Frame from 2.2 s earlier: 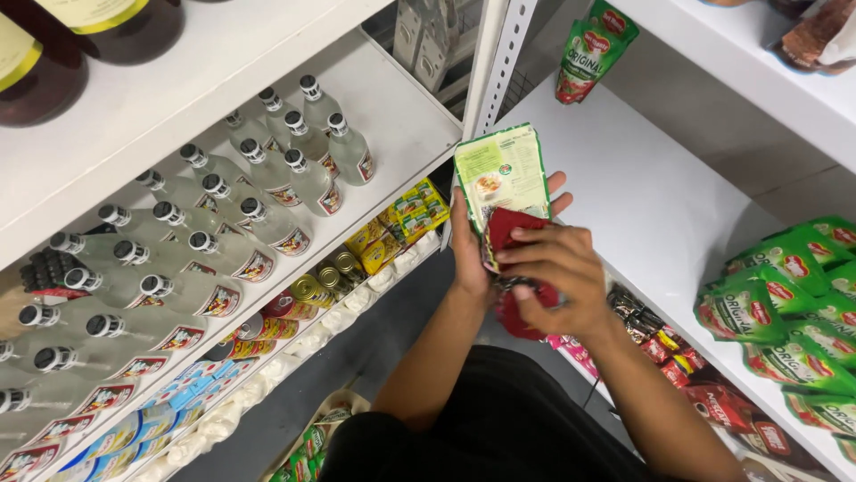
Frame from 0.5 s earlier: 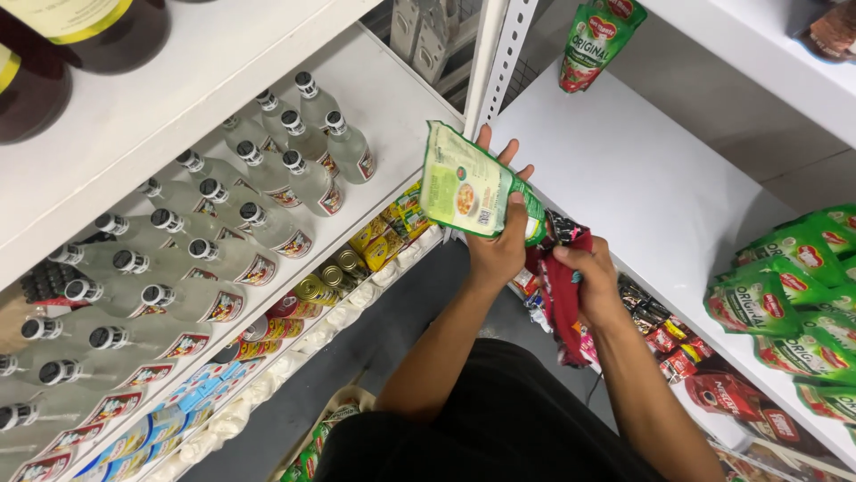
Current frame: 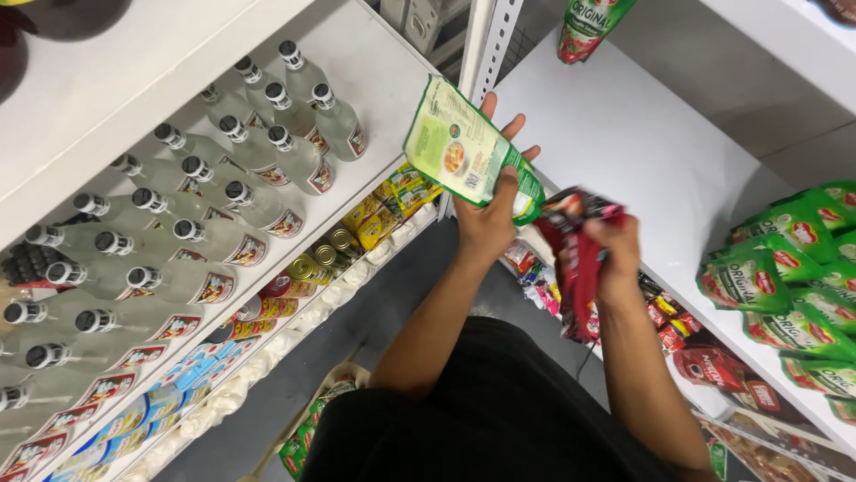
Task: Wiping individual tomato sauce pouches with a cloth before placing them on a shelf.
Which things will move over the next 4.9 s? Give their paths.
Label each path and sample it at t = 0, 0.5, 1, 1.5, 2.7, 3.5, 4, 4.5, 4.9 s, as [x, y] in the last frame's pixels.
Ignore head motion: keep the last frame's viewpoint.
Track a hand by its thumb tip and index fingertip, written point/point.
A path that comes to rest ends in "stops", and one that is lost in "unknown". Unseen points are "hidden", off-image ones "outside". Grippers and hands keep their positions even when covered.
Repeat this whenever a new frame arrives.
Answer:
red patterned cloth: [579, 257] [535, 206] [527, 224] [551, 222] [540, 195] [602, 309] [622, 298] [597, 216] [579, 134]
green tomato sauce pouch: [468, 154] [500, 160] [502, 171] [544, 166] [541, 167] [588, 231] [606, 221] [574, 149] [584, 55]
left hand: [513, 174]/[482, 110] [527, 190]/[541, 182] [519, 189]/[545, 176] [534, 145]/[533, 117] [513, 176]/[544, 159] [588, 228]/[576, 189] [584, 229]/[579, 201] [551, 152]/[546, 144] [569, 83]/[566, 46]
right hand: [580, 228]/[593, 224] [527, 230]/[532, 177] [514, 232]/[523, 182] [543, 182]/[555, 139] [530, 177]/[554, 120] [582, 255]/[598, 271] [609, 235]/[628, 274] [584, 163]/[594, 183] [584, 71]/[587, 87]

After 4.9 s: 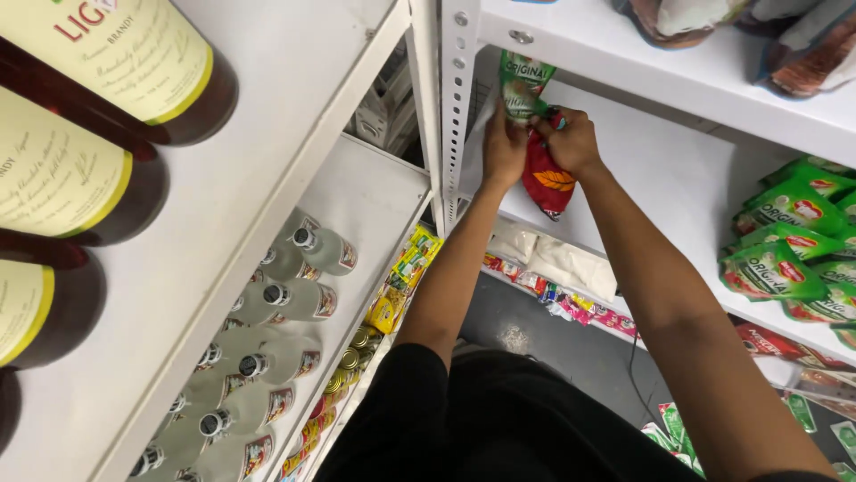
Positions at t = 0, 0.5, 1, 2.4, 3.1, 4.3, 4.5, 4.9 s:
red patterned cloth: [547, 174] [595, 279] [578, 393] outside outside [709, 416] [814, 419] outside
green tomato sauce pouch: [523, 96] outside stops
green tomato sauce pouch: hidden hidden hidden outside outside [659, 388] [763, 382] [851, 289]
left hand: [520, 130]/[506, 98] [514, 250]/[514, 238] [495, 380]/[497, 374] outside outside [649, 390]/[650, 379] [733, 358]/[731, 339] outside/[852, 282]
right hand: [531, 117]/[539, 129] [568, 237]/[571, 256] [527, 386]/[545, 389] outside outside/[522, 481] [684, 372]/[665, 349] [773, 383]/[757, 330] outside

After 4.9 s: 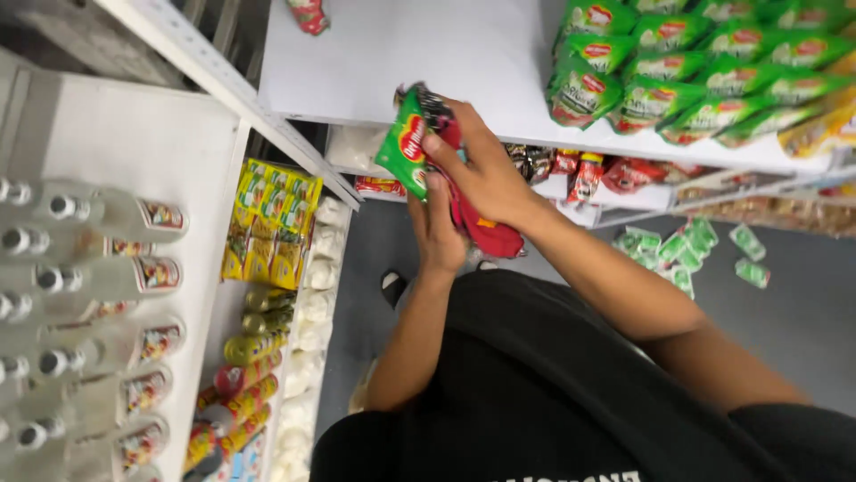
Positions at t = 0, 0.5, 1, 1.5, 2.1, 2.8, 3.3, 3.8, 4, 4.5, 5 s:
red patterned cloth: [468, 194] [348, 151] [264, 136] [296, 190] [290, 155] [259, 141] [352, 167] [354, 138] [346, 142] [327, 163] [325, 112]
green tomato sauce pouch: [411, 154] [302, 86] [235, 109] [268, 134] [230, 84] [200, 91] [245, 133] [259, 89] [212, 95] [191, 123] [162, 89]
left hand: [432, 178]/[436, 144] [312, 142]/[327, 95] [271, 171]/[261, 127] [251, 132]/[282, 108] [222, 86]/[248, 58] [219, 131]/[243, 96] [203, 148]/[244, 98] [327, 126]/[286, 72] [279, 96]/[220, 60] [242, 105]/[183, 57] [172, 87]/[181, 57]
right hand: [431, 132]/[424, 100] [321, 139]/[291, 75] [238, 186]/[227, 123] [261, 211]/[261, 169] [276, 117]/[242, 48] [259, 184]/[213, 129] [321, 125]/[304, 126] [329, 105]/[343, 119] [325, 108]/[333, 123] [304, 137]/[308, 137] [329, 107]/[335, 100]

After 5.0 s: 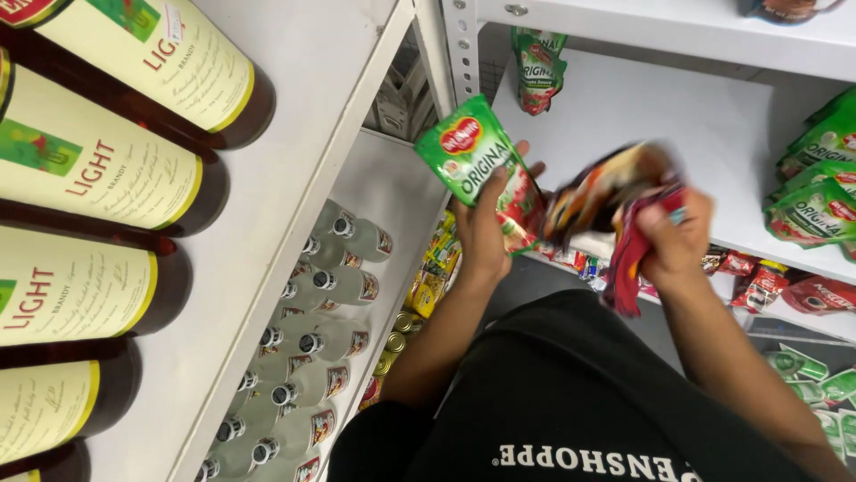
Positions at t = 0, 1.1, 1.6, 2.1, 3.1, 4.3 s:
red patterned cloth: [622, 214] [567, 221] [562, 205] [581, 195] [583, 249] [627, 234]
green tomato sauce pouch: [487, 171] [532, 156] [517, 170] [577, 244] [505, 186] [524, 196]
left hand: [497, 172]/[498, 145] [476, 201]/[547, 161] [481, 215]/[540, 174] [551, 203]/[590, 174] [489, 203]/[501, 138] [557, 219]/[559, 158]
right hand: [634, 214]/[632, 204] [553, 267]/[554, 184] [544, 245]/[555, 164] [564, 229]/[565, 153] [567, 243]/[561, 211] [605, 222]/[609, 226]

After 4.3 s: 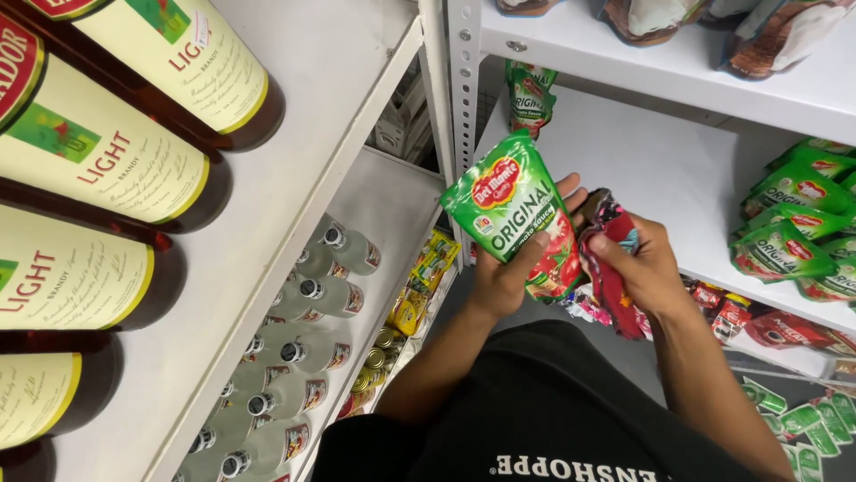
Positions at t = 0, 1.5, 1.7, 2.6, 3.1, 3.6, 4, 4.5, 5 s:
red patterned cloth: [609, 261] [521, 250] [534, 215] [543, 237] [539, 203] [535, 246] [534, 249] [555, 265] [574, 279]
green tomato sauce pouch: [515, 217] [479, 190] [552, 265] [496, 177] [496, 199] [474, 188] [485, 191] [481, 191] [487, 196]
left hand: [545, 241]/[550, 183] [448, 198]/[499, 177] [497, 208]/[545, 188] [449, 195]/[505, 163] [495, 217]/[539, 182] [468, 203]/[485, 156] [472, 211]/[522, 185] [452, 191]/[481, 156] [502, 198]/[499, 160]
right hand: [589, 248]/[592, 252] [509, 258]/[487, 222] [528, 222]/[511, 170] [530, 267]/[507, 224] [524, 243]/[499, 199] [538, 262]/[508, 216] [528, 243]/[514, 186] [532, 251]/[521, 226] [552, 248]/[540, 245]

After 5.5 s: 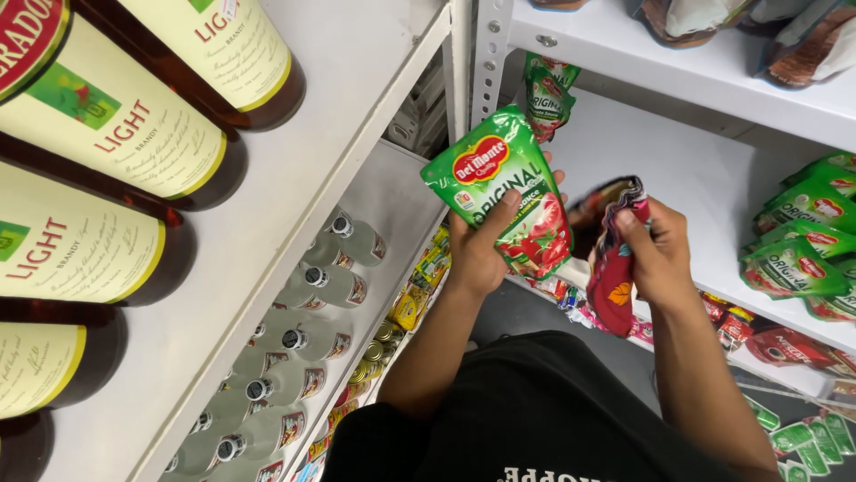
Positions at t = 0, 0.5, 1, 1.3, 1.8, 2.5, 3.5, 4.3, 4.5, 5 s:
red patterned cloth: [613, 254] [597, 281] [597, 270] [592, 264] [645, 187] [540, 245] [615, 250] [610, 304] [632, 255] [628, 264]
green tomato sauce pouch: [503, 194] [545, 202] [555, 186] [533, 197] [508, 235] [523, 278] [580, 263] [558, 235] [591, 256] [579, 241]
left hand: [518, 195]/[516, 156] [546, 215]/[547, 194] [559, 202]/[523, 163] [529, 202]/[509, 174] [486, 183]/[520, 226] [502, 192]/[541, 190] [596, 171]/[610, 157] [555, 202]/[624, 163] [609, 218]/[676, 195] [576, 204]/[630, 174]
right hand: [610, 215]/[602, 238] [574, 245]/[587, 275] [573, 236]/[596, 266] [581, 234]/[586, 252] [660, 191]/[675, 166] [518, 252]/[514, 192] [595, 223]/[591, 196] [587, 278]/[581, 253] [609, 232]/[607, 203] [608, 237]/[606, 205]

